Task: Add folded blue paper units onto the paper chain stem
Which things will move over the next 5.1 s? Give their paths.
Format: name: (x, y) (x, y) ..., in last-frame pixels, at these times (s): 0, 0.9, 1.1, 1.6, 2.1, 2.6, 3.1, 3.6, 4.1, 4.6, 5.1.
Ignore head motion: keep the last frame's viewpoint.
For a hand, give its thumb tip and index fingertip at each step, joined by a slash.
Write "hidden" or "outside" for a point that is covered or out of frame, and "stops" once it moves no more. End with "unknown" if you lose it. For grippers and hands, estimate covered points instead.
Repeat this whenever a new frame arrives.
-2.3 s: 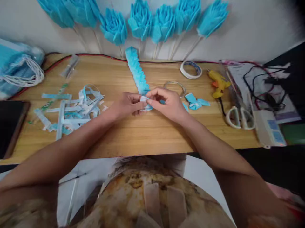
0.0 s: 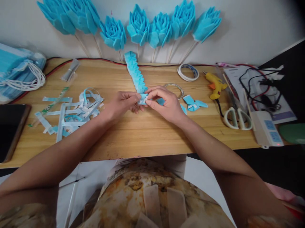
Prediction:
small folded blue petal with white tape: (143, 99) (146, 101) (146, 101) (147, 100) (147, 101) (147, 106) (149, 107) (147, 96) (147, 99) stops
left hand: (144, 97)/(144, 104) (146, 99)/(145, 107) (146, 99)/(145, 107) (147, 102)/(147, 106) (148, 102)/(147, 107) (147, 106)/(143, 109) (150, 108)/(143, 110) (146, 99)/(140, 103) (146, 100)/(143, 104) (145, 99)/(140, 104) (148, 105)/(142, 109)
right hand: (147, 102)/(148, 102) (146, 104)/(143, 94) (146, 104)/(143, 97) (151, 95)/(147, 97) (149, 99)/(150, 101) (145, 102)/(150, 106) (146, 99)/(152, 107) (147, 100)/(153, 104) (148, 98)/(155, 105) (150, 97)/(152, 105) (152, 92)/(153, 103)

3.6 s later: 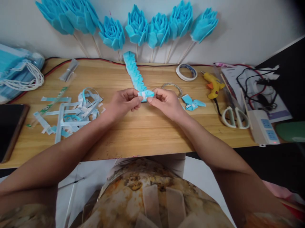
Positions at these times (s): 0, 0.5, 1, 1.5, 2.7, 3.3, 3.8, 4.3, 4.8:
small folded blue petal with white tape: (146, 96) (146, 98) (145, 97) (146, 99) (145, 97) (145, 100) (148, 108) (148, 97) (144, 93)
left hand: (145, 99)/(139, 102) (145, 100)/(142, 104) (144, 99)/(139, 103) (147, 105)/(141, 108) (146, 102)/(140, 107) (147, 102)/(142, 106) unknown
right hand: (146, 100)/(152, 103) (147, 97)/(154, 104) (149, 97)/(151, 105) (151, 92)/(152, 103) (154, 89)/(152, 102) (149, 96)/(149, 103) (145, 100)/(150, 104) (157, 85)/(153, 99) (150, 95)/(151, 101)

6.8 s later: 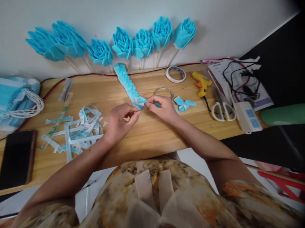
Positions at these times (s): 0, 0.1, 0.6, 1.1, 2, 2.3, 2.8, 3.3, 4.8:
small folded blue petal with white tape: (140, 103) (140, 103) (140, 107) (140, 106) (141, 106) (141, 106) (141, 101) (136, 108) (138, 111)
left hand: (138, 111)/(138, 113) (139, 111)/(140, 112) (139, 112)/(139, 112) (137, 113)/(139, 114) (137, 114)/(139, 115) (138, 112)/(139, 115) (108, 104)/(109, 108) (98, 121)/(96, 108) (131, 106)/(130, 109)
right hand: (146, 104)/(146, 107) (145, 106)/(145, 109) (143, 109)/(145, 113) (143, 110)/(145, 114) (143, 111)/(145, 115) (143, 111)/(145, 115) (146, 104)/(148, 108) (142, 111)/(145, 115) (144, 110)/(143, 112)

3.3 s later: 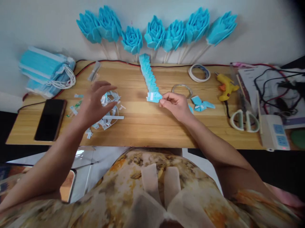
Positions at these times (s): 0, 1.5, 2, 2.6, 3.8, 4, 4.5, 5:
small folded blue petal with white tape: (154, 97) (156, 100) (157, 100) (157, 100) (157, 100) (157, 100) (158, 99) (158, 102)
left hand: (118, 101)/(119, 89) (151, 93)/(148, 97) (155, 101)/(156, 103) (155, 103)/(155, 104) (154, 103)/(155, 104) (153, 103)/(155, 105) (154, 95)/(153, 94) (159, 103)/(155, 104)

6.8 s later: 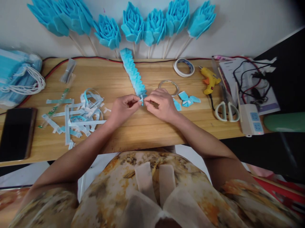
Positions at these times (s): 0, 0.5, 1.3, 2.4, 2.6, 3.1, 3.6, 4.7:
right hand: (145, 102)/(145, 106) (147, 101)/(143, 104) (148, 100)/(142, 90) (146, 100)/(144, 101) (146, 100)/(144, 103) (145, 101)/(144, 106) stops

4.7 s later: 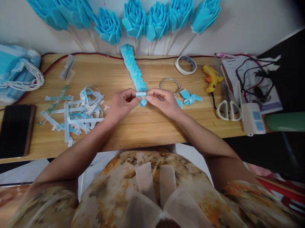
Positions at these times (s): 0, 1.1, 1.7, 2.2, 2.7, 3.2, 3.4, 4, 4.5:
small folded blue petal with white tape: (142, 98) (143, 100) (144, 97) (145, 94) (144, 95) (147, 94) (145, 97) (143, 99) (142, 95)
right hand: (146, 97)/(146, 102) (148, 98)/(150, 102) (146, 101)/(140, 90) (147, 98)/(141, 89) (147, 98)/(141, 89) (147, 97)/(143, 88) (147, 100)/(141, 88) (148, 96)/(142, 86) (147, 96)/(146, 98)

